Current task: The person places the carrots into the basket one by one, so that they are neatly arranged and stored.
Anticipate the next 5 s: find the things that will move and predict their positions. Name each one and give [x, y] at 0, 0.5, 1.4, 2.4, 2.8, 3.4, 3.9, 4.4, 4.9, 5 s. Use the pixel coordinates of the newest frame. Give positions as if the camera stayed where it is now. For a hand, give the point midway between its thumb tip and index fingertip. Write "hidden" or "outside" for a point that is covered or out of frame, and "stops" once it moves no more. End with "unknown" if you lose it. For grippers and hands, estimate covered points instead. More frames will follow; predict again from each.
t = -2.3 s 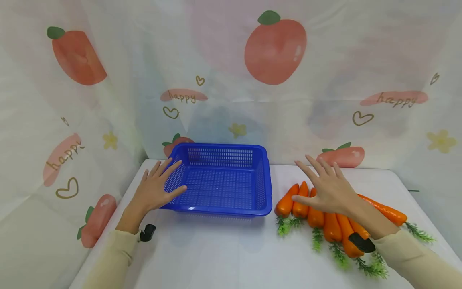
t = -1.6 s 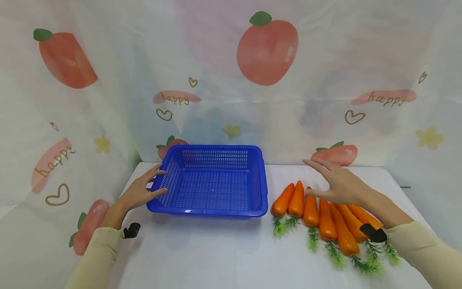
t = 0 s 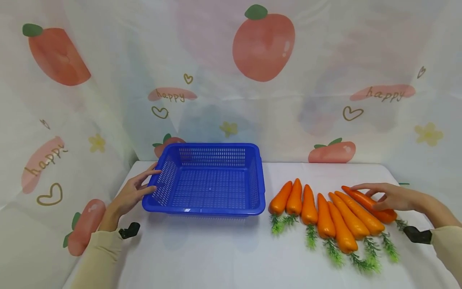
orange toy carrot: [373, 206] [373, 206] [367, 180] [337, 156] [304, 148] [242, 151] [203, 163] [187, 173] [183, 181] [182, 181]
right hand: [365, 199] [367, 199] [362, 173] [332, 151] [303, 143] [243, 145] [204, 156] [190, 165] [185, 174] [185, 175]

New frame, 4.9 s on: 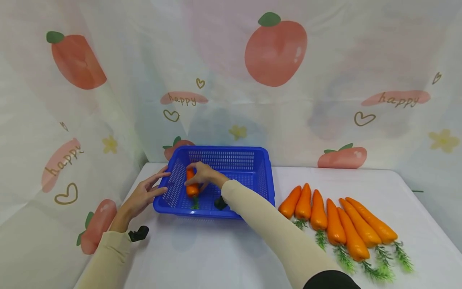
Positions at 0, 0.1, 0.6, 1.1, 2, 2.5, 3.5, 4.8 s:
right hand: [194, 176] [194, 177] [193, 179] [193, 179] [230, 172] [278, 171] [347, 194] [369, 211]

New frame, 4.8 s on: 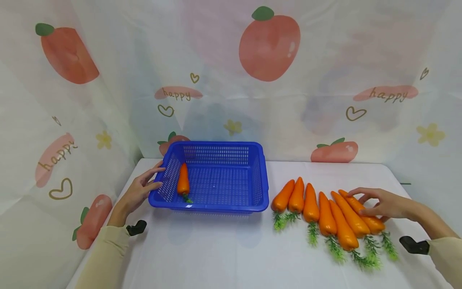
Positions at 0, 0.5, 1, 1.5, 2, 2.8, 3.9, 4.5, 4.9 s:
orange toy carrot: [363, 213] [364, 213] [364, 213] [366, 200] [366, 178] [326, 166] [242, 160] [210, 170] [201, 174]
right hand: [359, 203] [359, 203] [360, 204] [361, 190] [364, 168] [326, 157] [241, 153] [211, 162] [202, 167]

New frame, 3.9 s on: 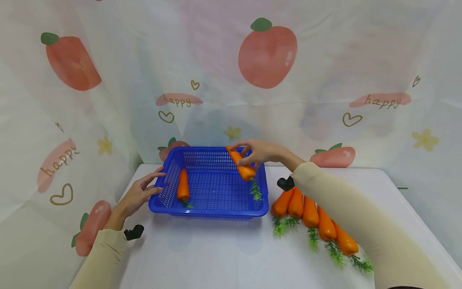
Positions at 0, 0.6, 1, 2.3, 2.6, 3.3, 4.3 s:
orange toy carrot: [242, 165] [210, 175] [201, 179] [193, 186] stops
right hand: [241, 157] [211, 167] [202, 172] [195, 178] [195, 178] [199, 175] [234, 177]

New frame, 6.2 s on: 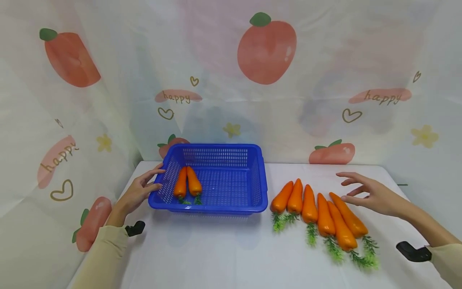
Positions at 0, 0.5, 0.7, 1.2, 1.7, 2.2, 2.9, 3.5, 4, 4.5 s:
orange toy carrot: [349, 216] [349, 216] [350, 216] [350, 217] [351, 217] [350, 217] [350, 210] [353, 190] [352, 179] [332, 168]
right hand: [347, 187] [347, 196] [347, 201] [348, 207] [348, 208] [347, 208] [348, 201] [354, 180] [353, 168] [333, 160]

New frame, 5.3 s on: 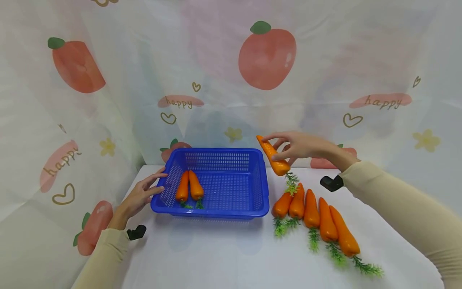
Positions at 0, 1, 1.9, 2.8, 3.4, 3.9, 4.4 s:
orange toy carrot: [274, 157] [215, 173] [206, 183] stops
right hand: [274, 151] [216, 166] [207, 177] [206, 179] [207, 178] [214, 174] [237, 164]

